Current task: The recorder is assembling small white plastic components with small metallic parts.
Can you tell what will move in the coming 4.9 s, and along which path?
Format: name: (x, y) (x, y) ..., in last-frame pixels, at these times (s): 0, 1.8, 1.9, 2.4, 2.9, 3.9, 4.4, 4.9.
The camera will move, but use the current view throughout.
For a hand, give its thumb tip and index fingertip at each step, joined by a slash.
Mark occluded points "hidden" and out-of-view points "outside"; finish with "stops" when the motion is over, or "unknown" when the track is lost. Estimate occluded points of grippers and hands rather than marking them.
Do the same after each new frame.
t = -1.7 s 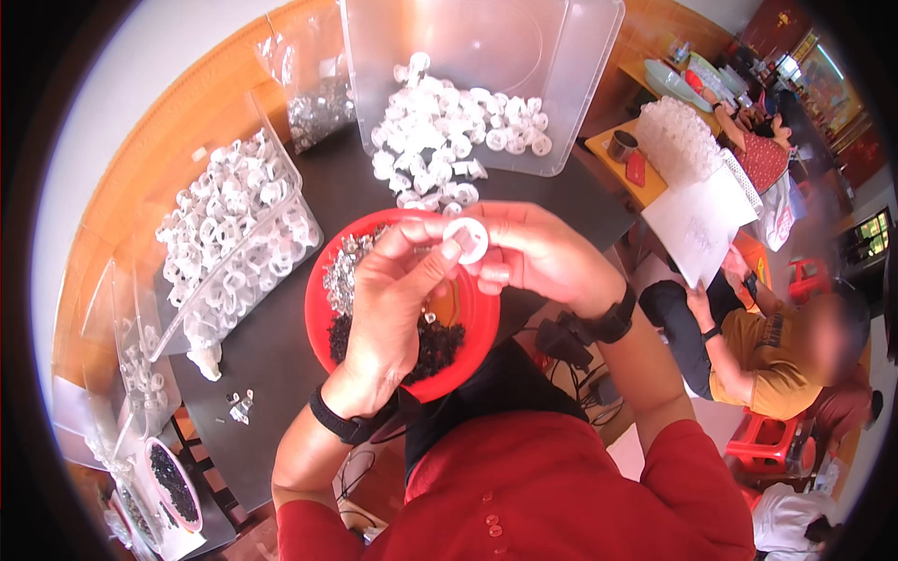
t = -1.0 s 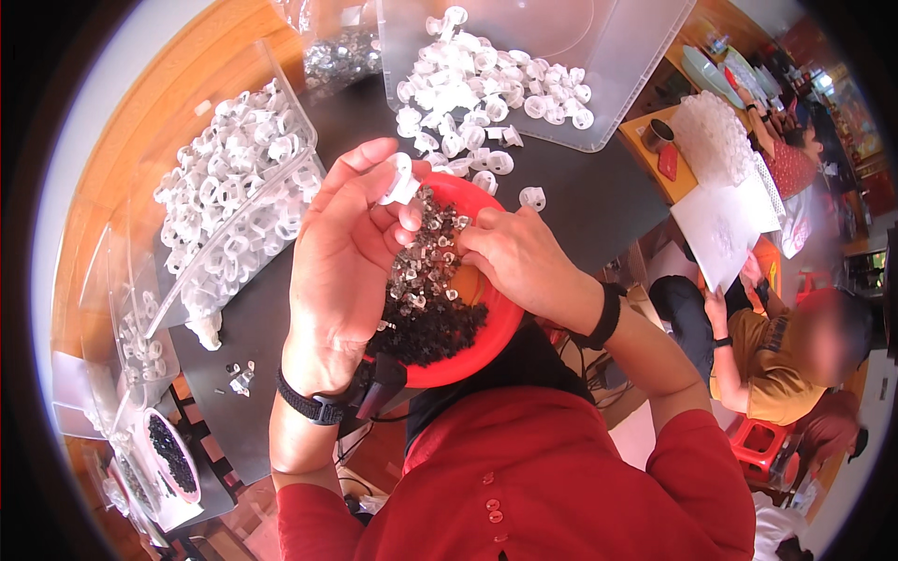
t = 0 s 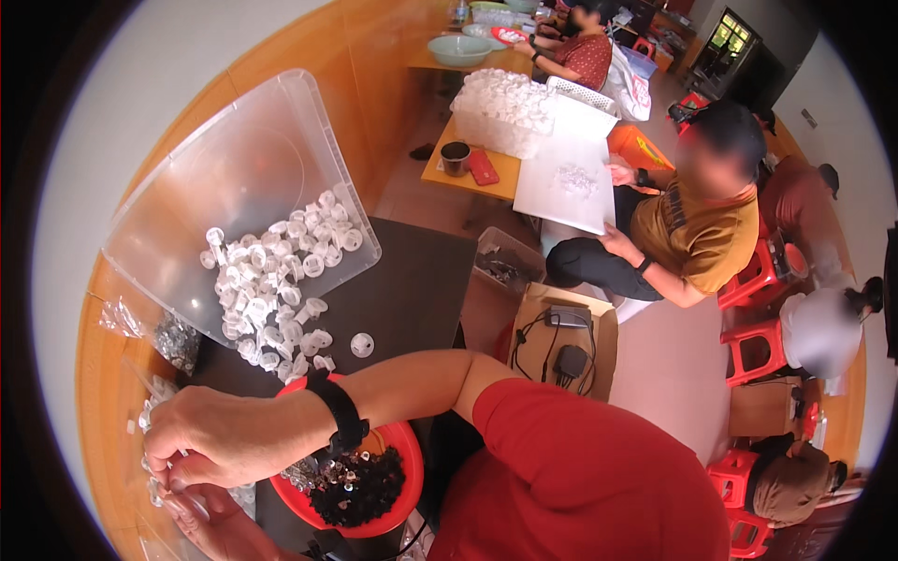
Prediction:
left hand: (168, 498)/(166, 464) (169, 478)/(159, 461) (169, 479)/(160, 462) (155, 494)/(147, 472) (170, 470)/(155, 431) (169, 457)/(156, 429) (177, 455)/(160, 429) (178, 454)/(161, 423)
right hand: (182, 489)/(178, 480) (179, 474)/(181, 460) (184, 481)/(190, 463) (170, 482)/(178, 466) (172, 441)/(167, 429) (176, 430)/(166, 419) (172, 432)/(169, 425) (172, 434)/(167, 431)

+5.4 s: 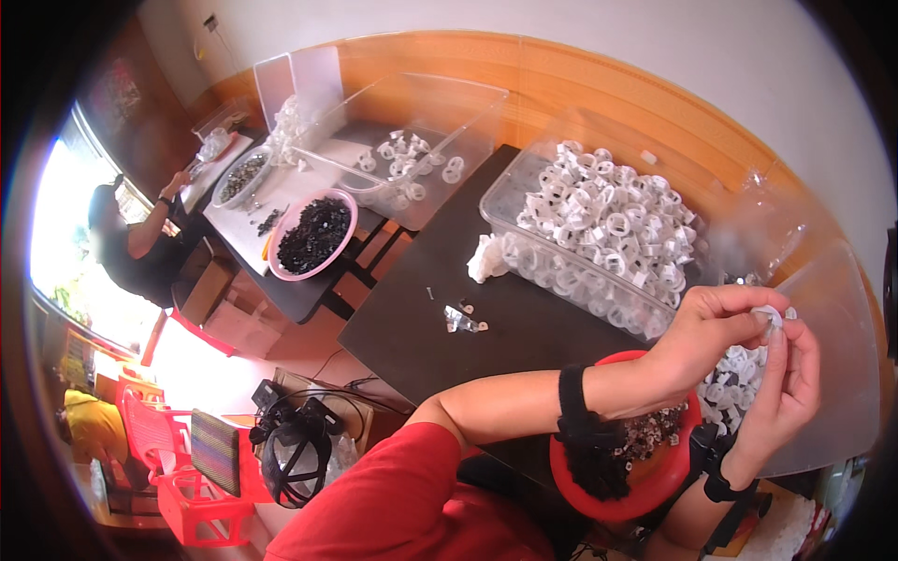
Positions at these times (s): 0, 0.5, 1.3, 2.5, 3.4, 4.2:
white round plastic component: (768, 317) (731, 300) (731, 393) (716, 349) (688, 456) (581, 460)
left hand: (761, 319)/(781, 305) (730, 294)/(740, 266) (720, 391)/(748, 372) (714, 343)/(736, 323) (673, 457)/(710, 436) (575, 456)/(594, 444)
right hand: (780, 335)/(781, 325) (763, 427)/(788, 412) outside outside (686, 530)/(695, 519) (705, 511)/(705, 504)

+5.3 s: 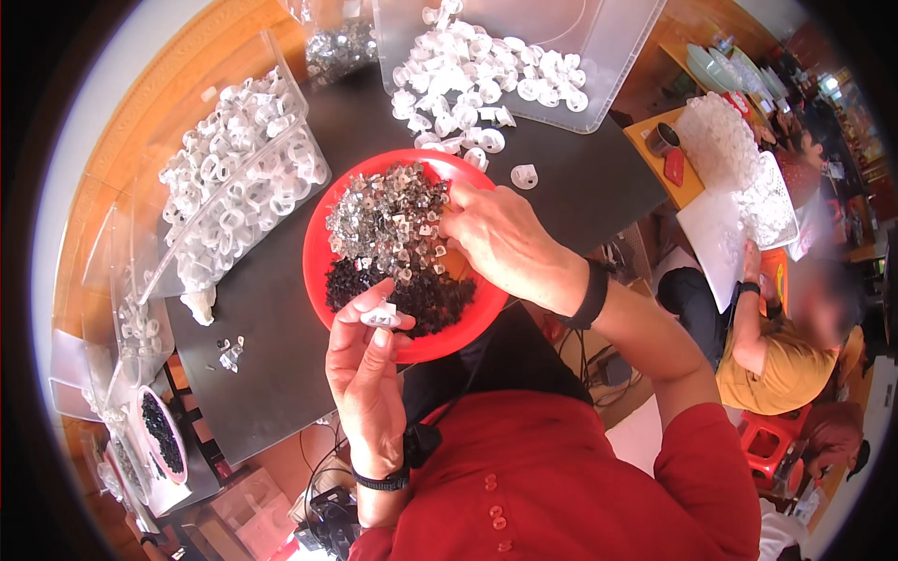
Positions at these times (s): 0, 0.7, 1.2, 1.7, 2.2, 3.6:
white round plastic component: (380, 317) (380, 307) (397, 293) (401, 294) (406, 277) (434, 298)
small metal clip: (377, 317) hidden hidden hidden (401, 278) hidden
left hand: (382, 327)/(376, 293) (399, 298)/(398, 294) (421, 286)/(415, 272) (408, 292)/(409, 282) (390, 290)/(393, 245) (441, 311)/(433, 276)
right hand: (461, 235)/(464, 234) (452, 236)/(459, 236) (442, 266)/(440, 281) (440, 288)/(443, 274) (444, 288)/(451, 275) (453, 302)/(449, 291)

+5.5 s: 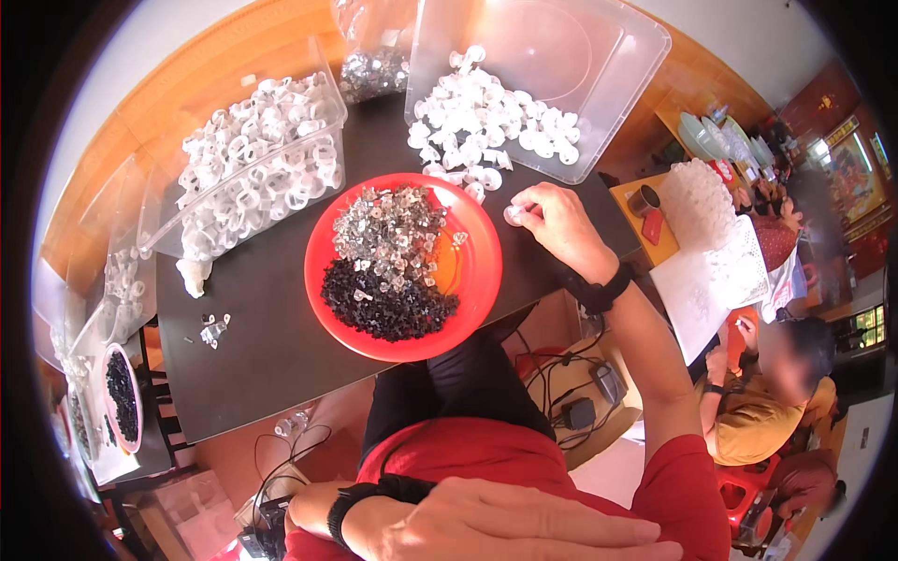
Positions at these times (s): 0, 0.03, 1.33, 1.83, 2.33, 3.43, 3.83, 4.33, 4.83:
white round plastic component: (515, 215) (514, 214) (361, 294) (379, 299) (402, 295) (418, 278) (427, 278) (419, 287) (401, 285)
small metal clip: hidden hidden hidden (435, 261) (425, 271) (422, 277) (432, 273) (421, 287) hidden
left hand: outside outside (343, 283)/(360, 262) (390, 291)/(394, 282) (421, 284)/(418, 279) (409, 286)/(413, 251) (412, 286)/(421, 253) (412, 291)/(416, 261) (392, 286)/(397, 255)
right hand: (514, 213)/(518, 204) (513, 213)/(518, 205) (456, 257)/(456, 251) (446, 264)/(446, 260) (442, 272)/(437, 264) (440, 281)/(441, 275) (452, 271)/(450, 257) (443, 282)/(445, 276) (463, 250)/(467, 245)

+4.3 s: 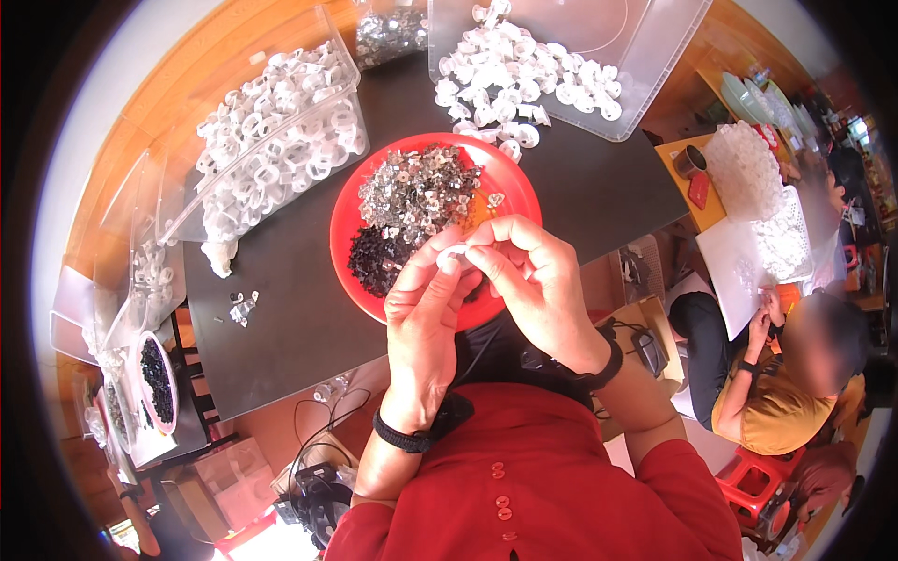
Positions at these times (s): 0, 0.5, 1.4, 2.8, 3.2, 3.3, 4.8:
white round plastic component: (453, 258) (435, 257) (429, 269) (472, 258) (459, 258) (459, 259) hidden
left hand: (444, 264)/(448, 231) (422, 260)/(427, 225) (418, 262)/(436, 251) (451, 258)/(474, 228) (448, 270)/(455, 236) (450, 274)/(451, 239) (467, 274)/(468, 246)
right hand: (477, 254)/(480, 248) (499, 219)/(504, 212) (498, 230)/(498, 225) (494, 268)/(498, 254) (482, 271)/(488, 257) (482, 276)/(487, 262) (436, 167)/(422, 158)

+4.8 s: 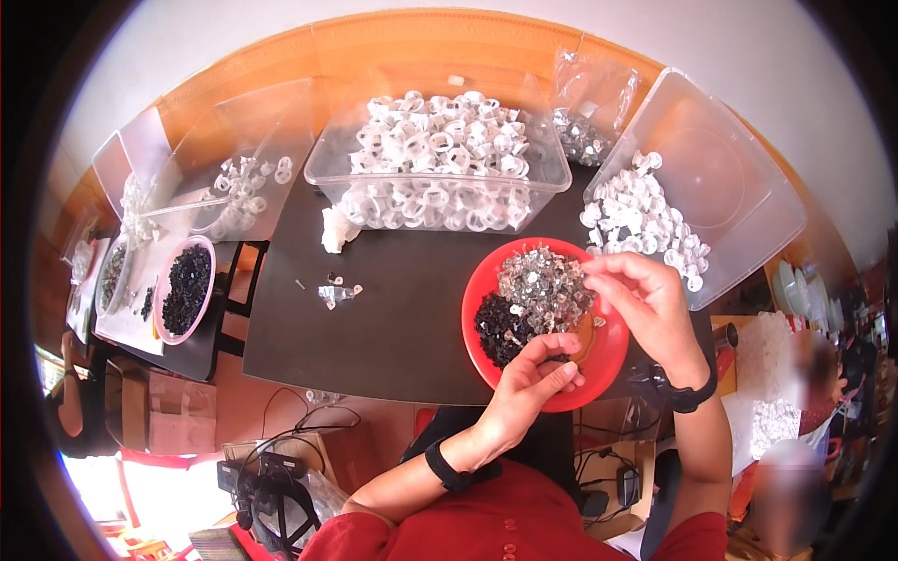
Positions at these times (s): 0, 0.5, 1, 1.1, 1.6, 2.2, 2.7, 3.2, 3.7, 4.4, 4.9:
white round plastic component: (622, 284) (622, 284) (634, 290) (630, 303) (541, 346) (550, 358) (549, 354) (545, 359) (570, 350) stops
small metal clip: hidden (599, 319) (599, 319) (599, 319) (599, 319) (592, 313) (571, 341) (566, 348) (578, 351) (569, 350) (566, 352)
left hand: (570, 366)/(577, 346) (561, 359)/(567, 337) (561, 361)/(567, 340) (571, 362)/(576, 335) (542, 345)/(545, 317) (552, 351)/(560, 337) (567, 349)/(563, 340) (560, 351)/(559, 345) (570, 369)/(565, 317) (570, 363)/(576, 315) (564, 355)/(578, 325)
right hand: (598, 282)/(589, 269) (645, 287)/(645, 284) (647, 291)/(647, 291) (642, 304)/(639, 304) (616, 309)/(616, 304) (604, 318)/(606, 310) (583, 346)/(579, 343) (581, 351)/(583, 345) (595, 356)/(603, 353) (582, 358)/(591, 349) (582, 358)/(583, 350)

